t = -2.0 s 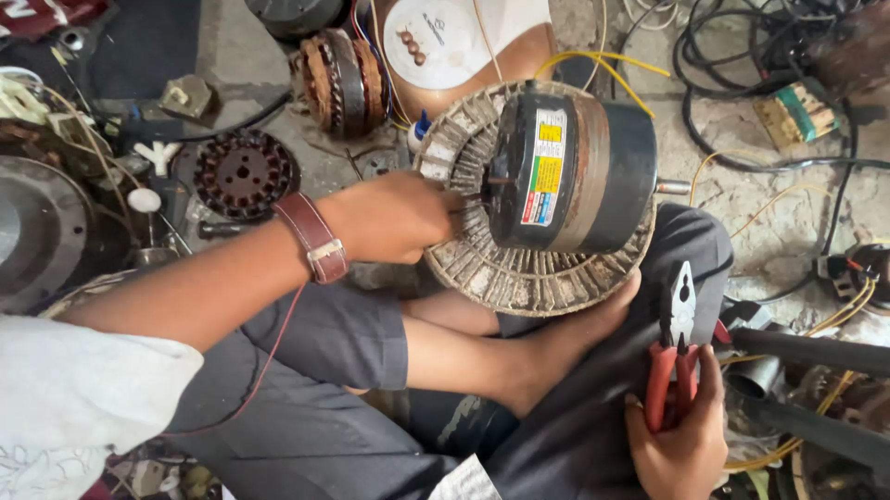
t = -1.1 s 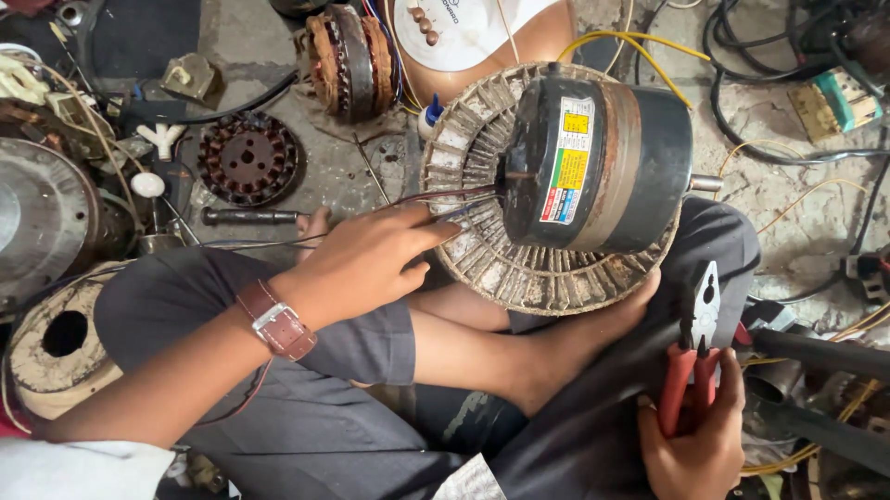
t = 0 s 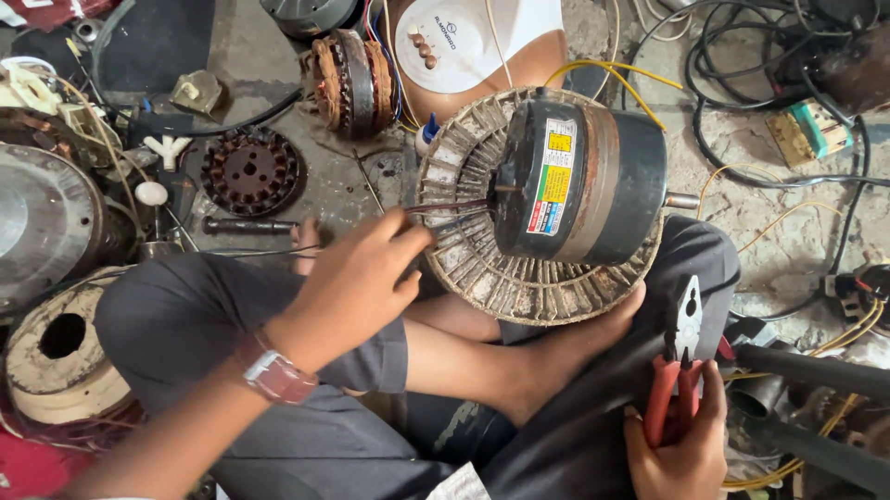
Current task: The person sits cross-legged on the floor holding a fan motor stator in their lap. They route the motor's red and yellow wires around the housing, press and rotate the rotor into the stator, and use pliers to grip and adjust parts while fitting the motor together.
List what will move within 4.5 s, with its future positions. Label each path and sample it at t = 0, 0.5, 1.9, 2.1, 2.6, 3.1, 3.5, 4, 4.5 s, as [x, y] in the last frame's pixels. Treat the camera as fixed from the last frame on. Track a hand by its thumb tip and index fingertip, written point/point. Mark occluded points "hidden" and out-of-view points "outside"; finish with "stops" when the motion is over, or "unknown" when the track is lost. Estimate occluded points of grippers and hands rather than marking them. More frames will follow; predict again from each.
red-handled pliers: [680, 360] [655, 362] [667, 359] [669, 358] [675, 359] [677, 359] [677, 359] [679, 358] [663, 377]
left hand: [404, 279]/[417, 244] [619, 309]/[642, 319] [637, 283]/[678, 350] [692, 350]/[685, 306] [427, 254]/[435, 232] [418, 248]/[428, 250] [414, 249]/[424, 246] [495, 313]/[512, 302] [612, 394]/[626, 381]
right hand: [632, 406]/[715, 362] [620, 404]/[689, 348] [609, 417]/[687, 363] [610, 414]/[692, 367] [623, 415]/[703, 367] [628, 413]/[711, 369] [626, 411]/[708, 365] [625, 418]/[700, 367] unknown

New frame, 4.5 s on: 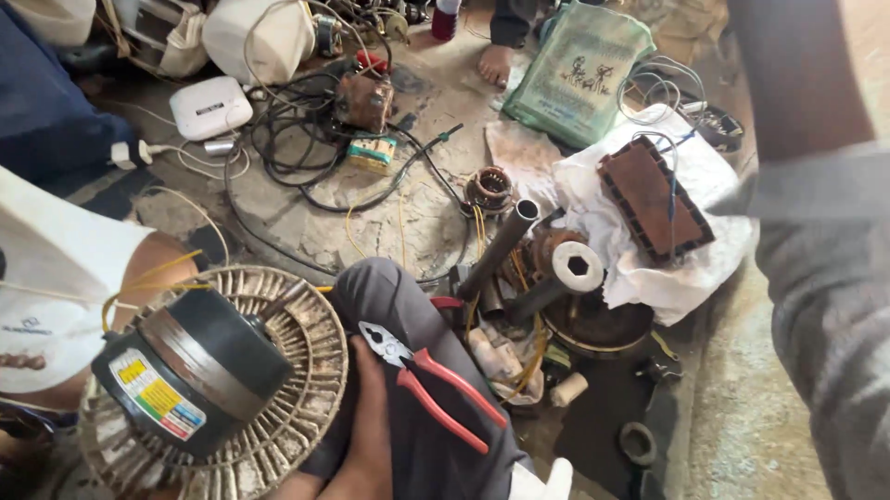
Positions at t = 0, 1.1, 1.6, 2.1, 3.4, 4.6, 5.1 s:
long thin metal bolt: hidden hidden hidden hidden [181, 485] [192, 489] [200, 476]
left hand: [422, 411]/[422, 391] outside/[157, 477] outside outside [188, 487]/[210, 468] [198, 487]/[200, 473] [194, 491]/[198, 475]
right hand: [617, 47]/outside [505, 233]/[500, 206] [440, 282]/[431, 269] outside [241, 463]/[213, 461] [247, 445]/[216, 451] [250, 446]/[219, 450]

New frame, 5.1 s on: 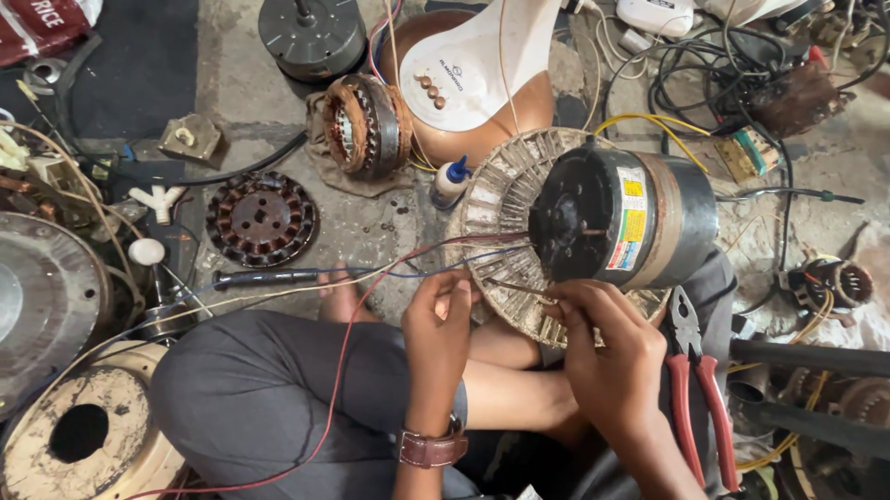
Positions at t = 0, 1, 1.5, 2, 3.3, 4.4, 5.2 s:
left hand: [464, 283]/[466, 274] [486, 301]/[484, 268] [487, 299]/[478, 266] [490, 301]/[479, 266] [491, 301]/[482, 267] [488, 306]/[489, 275] [470, 290]/[473, 280]
right hand: [572, 305]/[559, 287] [578, 309]/[566, 296] [577, 303]/[561, 282] [567, 291]/[547, 276] [564, 287]/[555, 273] [580, 314]/[568, 301] [549, 326]/[543, 306]

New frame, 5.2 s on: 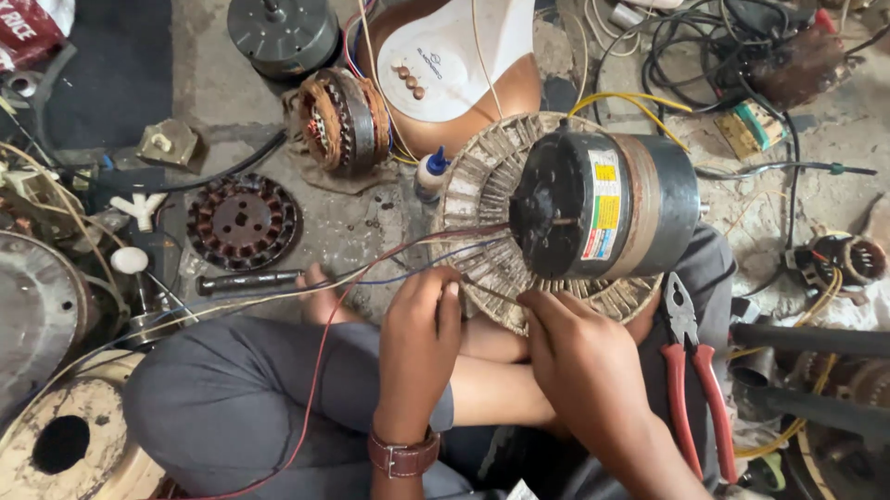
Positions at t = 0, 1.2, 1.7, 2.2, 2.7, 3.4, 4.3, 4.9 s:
long thin metal bolt: [494, 293] [470, 294] [437, 315] [470, 255] [525, 225] [532, 222] [545, 225] [544, 218]
left hand: [451, 285]/[454, 275] [460, 283]/[459, 266] [421, 275]/[416, 285] [424, 276]/[419, 253] [529, 238]/[521, 215] [532, 233]/[523, 211] [539, 231]/[531, 215] [534, 228]/[534, 207]
right hand: [532, 319]/[526, 299] [468, 360]/[491, 302] [474, 384]/[461, 326] [492, 388]/[486, 344] [626, 235]/[668, 198] [620, 240]/[652, 204] [612, 241]/[653, 208] [608, 242]/[653, 209]

